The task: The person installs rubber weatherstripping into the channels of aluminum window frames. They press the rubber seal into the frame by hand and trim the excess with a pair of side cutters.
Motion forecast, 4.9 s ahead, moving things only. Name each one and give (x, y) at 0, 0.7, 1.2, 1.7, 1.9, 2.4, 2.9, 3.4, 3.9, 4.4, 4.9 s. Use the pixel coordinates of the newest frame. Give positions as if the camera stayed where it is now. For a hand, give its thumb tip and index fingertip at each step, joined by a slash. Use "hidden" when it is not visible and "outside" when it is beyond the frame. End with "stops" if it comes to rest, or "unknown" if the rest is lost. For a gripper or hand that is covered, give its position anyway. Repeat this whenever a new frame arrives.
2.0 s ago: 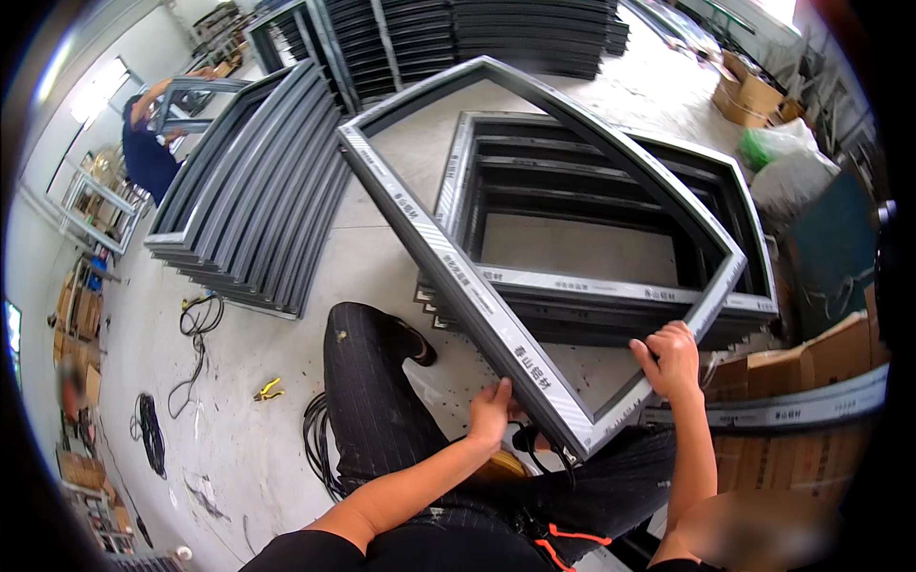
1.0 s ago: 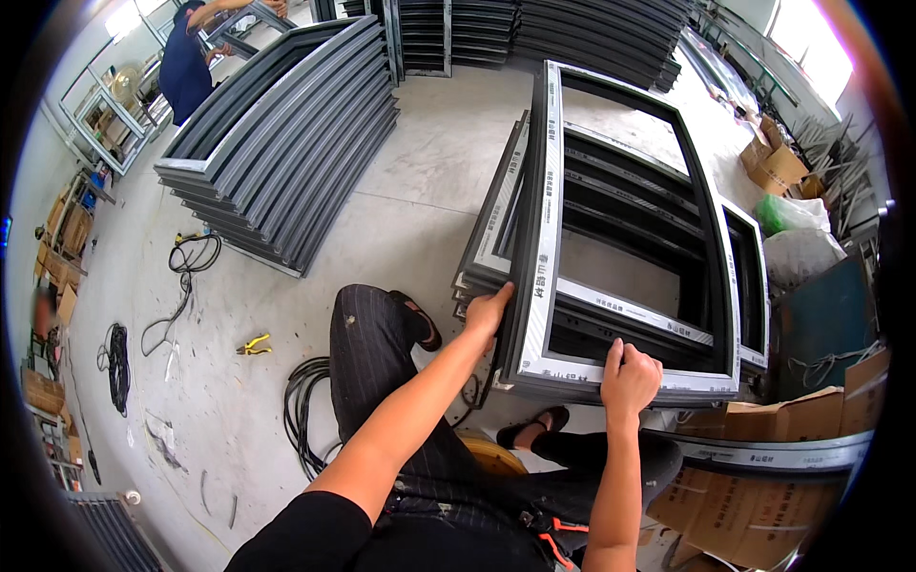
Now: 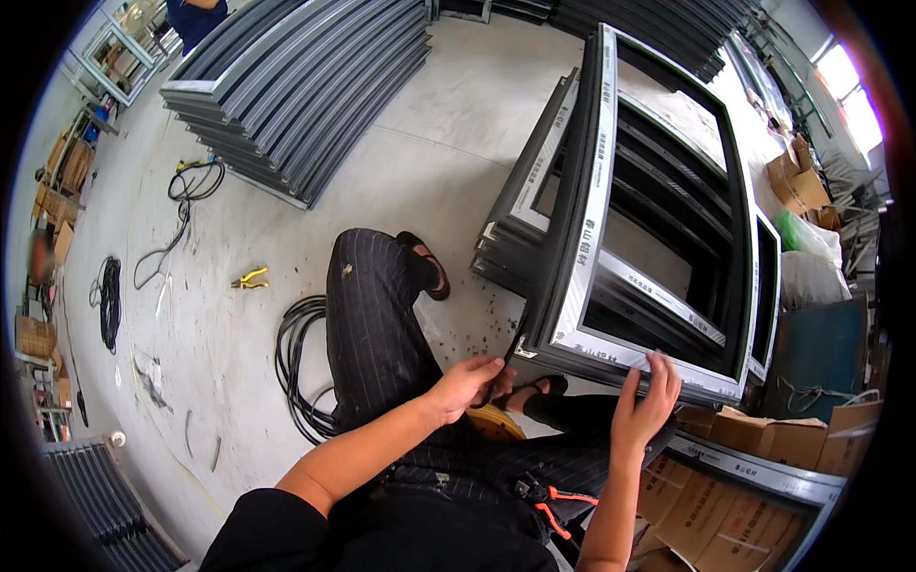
orange-handled cutters: (550, 502) (564, 483) (538, 395) (526, 378) (524, 376) (565, 422) (564, 469) (582, 478) stops
left hand: (499, 360)/(510, 371) (513, 363)/(517, 373) (507, 363)/(502, 369) (503, 365)/(498, 363) (502, 367)/(498, 364) (498, 364)/(491, 363) (514, 365)/(513, 371) (524, 314)/(521, 318) (531, 305)/(526, 311) (527, 327)/(523, 333) (522, 342)/(514, 345)
right hand: (640, 372)/(653, 356) (551, 489)/(564, 468) (525, 406)/(540, 399) (519, 396)/(536, 389) (518, 394)/(535, 387) (564, 439)/(580, 425) (532, 458)/(551, 436) (520, 407)/(523, 401) (503, 397)/(491, 396) (514, 399)/(503, 391) (523, 398)/(528, 390)

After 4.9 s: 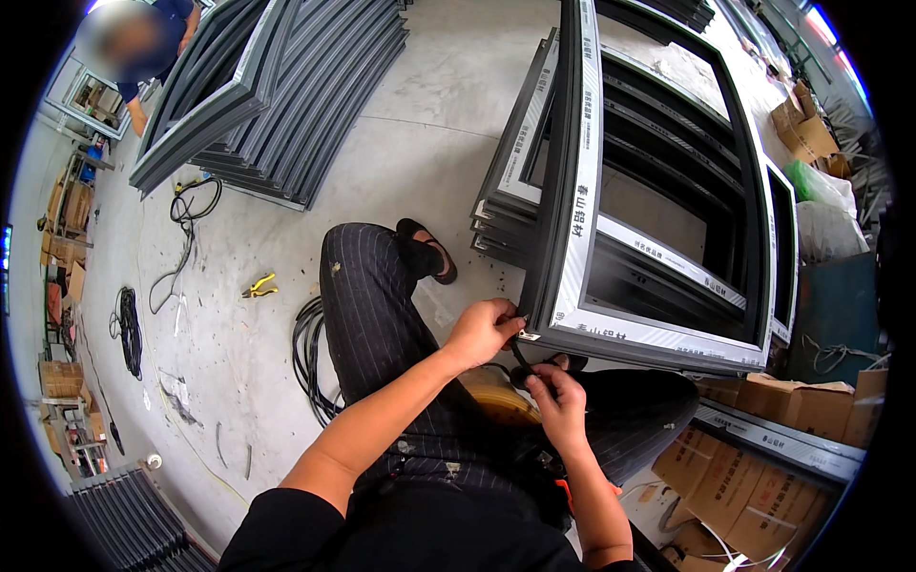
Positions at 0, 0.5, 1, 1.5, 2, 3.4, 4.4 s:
black rubber seal strip: (518, 357) (537, 347) (539, 346) (541, 343) (522, 329) (521, 325) (572, 337)
left hand: (524, 323)/(517, 327) (521, 332)/(520, 334) (523, 345)/(522, 346) (531, 338)/(528, 348) (505, 327)/(509, 330) (509, 316)/(498, 326) (472, 275)/(468, 283)
right hand: (530, 382)/(536, 373) (552, 363)/(554, 352) (555, 360)/(557, 347) (557, 358)/(555, 345) (537, 344)/(538, 330) (542, 347)/(534, 327) (640, 384)/(646, 376)

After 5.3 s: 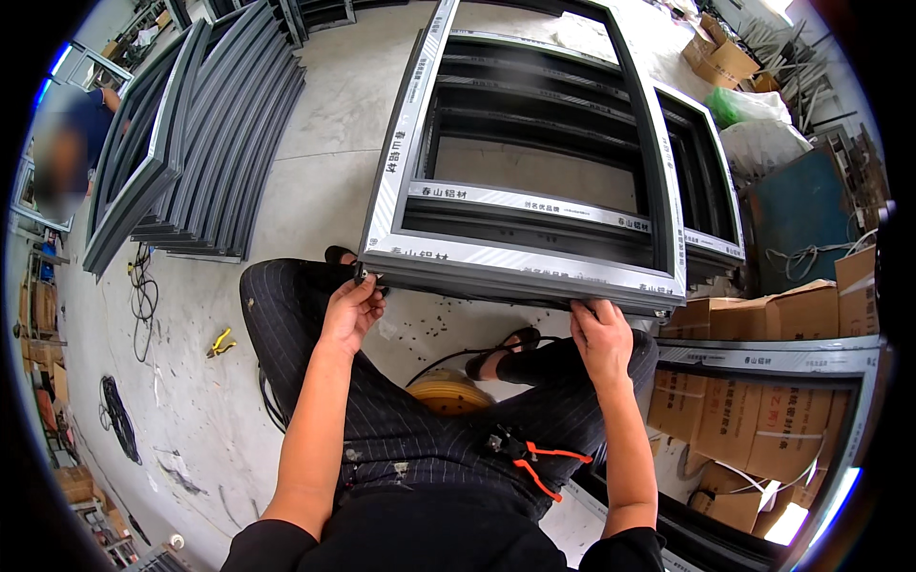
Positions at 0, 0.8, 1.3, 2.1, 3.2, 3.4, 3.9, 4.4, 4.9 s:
gray aluminum window frame: (530, 146) (506, 153) (506, 153) (506, 153) (506, 153) (506, 153) (506, 153) (506, 153) (502, 144)
orange-handled cutters: (532, 456) (532, 456) (532, 456) (527, 423) (489, 393) (494, 394) (525, 465) stops
black rubber seal strip: (487, 299) (482, 313) (429, 340) (409, 333) (405, 322) (407, 323) (422, 312) (477, 312) (469, 300)
left hand: (370, 275)/(371, 285) (521, 390)/(528, 366) (504, 388)/(500, 374) (471, 380)/(466, 370) (456, 385)/(446, 375) (460, 387)/(452, 377) (499, 362)/(493, 348) (462, 320)/(455, 318) (390, 273)/(393, 279)
right hand: (579, 318)/(578, 305) (551, 378)/(550, 367) (521, 389)/(519, 375) (524, 433)/(511, 410) (487, 401)/(496, 391) (499, 407)/(507, 396) (514, 482)/(535, 454) (506, 330)/(506, 318) (528, 300)/(527, 303)

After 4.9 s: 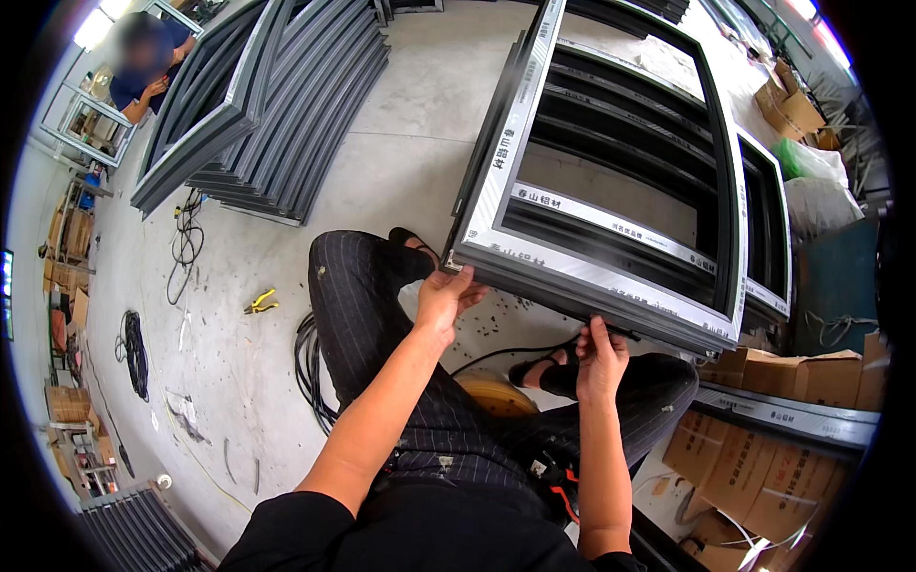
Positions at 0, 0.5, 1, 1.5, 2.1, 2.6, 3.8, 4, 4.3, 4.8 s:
gray aluminum window frame: (613, 164) (614, 167) (612, 165) (614, 169) (614, 172) (616, 174) (621, 178) (625, 180) (633, 179) (640, 179)
black rubber seal strip: (544, 307) (550, 306) (548, 304) (557, 307) (561, 310) (568, 313) (576, 316) stops
left hand: (471, 267)/(470, 273) (486, 275)/(486, 287) (505, 282)/(504, 288) (516, 288)/(515, 294) (530, 293)/(528, 297) (544, 300)/(541, 309) (595, 312)/(591, 328) (601, 316)/(598, 332) (609, 319)/(607, 334) (614, 342)/(608, 343)
right hand: (599, 318)/(597, 321) (613, 315)/(608, 326) (611, 314)/(607, 325) (627, 322)/(621, 328) (636, 323)/(628, 339) (631, 321)/(623, 335) (664, 345)/(654, 347) (644, 342)/(631, 350) (637, 332)/(623, 340) (640, 338)/(627, 348)

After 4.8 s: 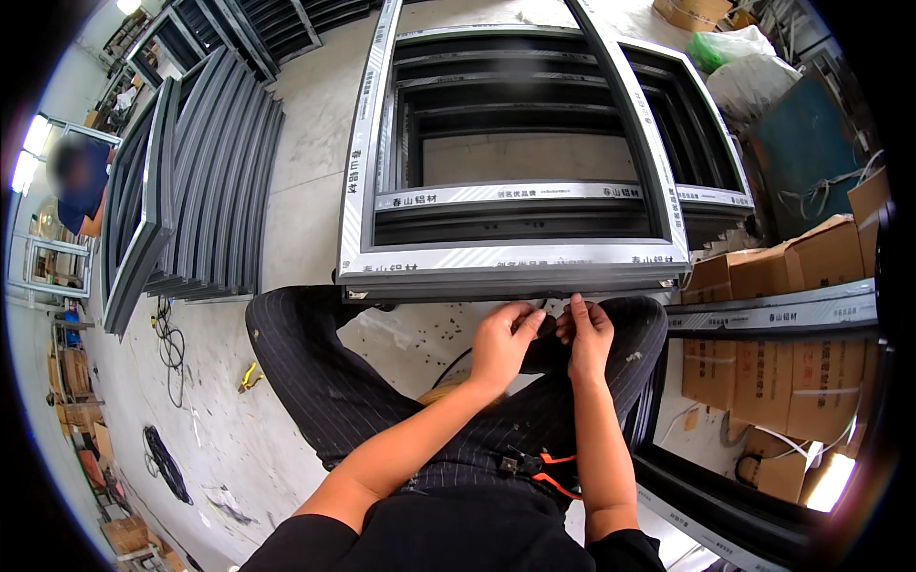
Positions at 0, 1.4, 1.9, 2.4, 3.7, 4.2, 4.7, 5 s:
gray aluminum window frame: (504, 136) (520, 137) (512, 134) (498, 129) (499, 136) (504, 137) (495, 126) (488, 118)
left hand: (543, 312)/(539, 313) (539, 305)/(540, 301) (533, 317)/(543, 299) (503, 319)/(512, 298) unknown
right hand: (577, 295)/(568, 309) (566, 288)/(559, 305) (561, 287)/(561, 304) (543, 289)/(548, 301) (492, 299)/(492, 308) (554, 288)/(555, 298) (556, 292)/(554, 302) (528, 291)/(534, 296)

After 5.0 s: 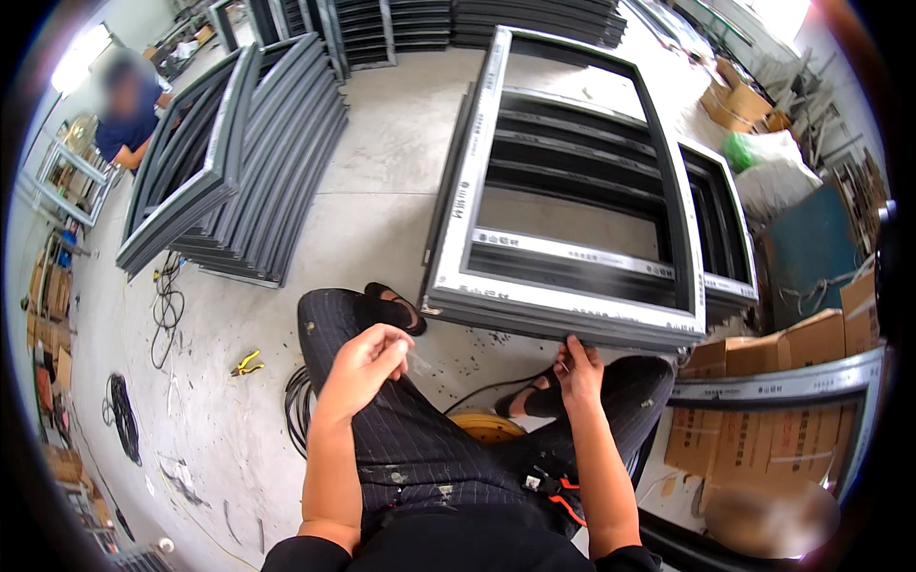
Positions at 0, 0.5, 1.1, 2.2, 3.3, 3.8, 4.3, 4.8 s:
gray aluminum window frame: (572, 186) (582, 174) (639, 203) (619, 297) (779, 417) (765, 440) (750, 340) (760, 442)
left hand: (403, 343)/(409, 348) (425, 296)/(436, 306) (521, 338)/(540, 363) (352, 140)/(411, 115) unknown
right hand: (572, 338)/(573, 344) (555, 348)/(556, 348) (576, 348)/(612, 303) outside/(671, 518) (622, 566)/(629, 541) (633, 520)/(629, 510) (620, 411)/(610, 406) (609, 416)/(595, 412)

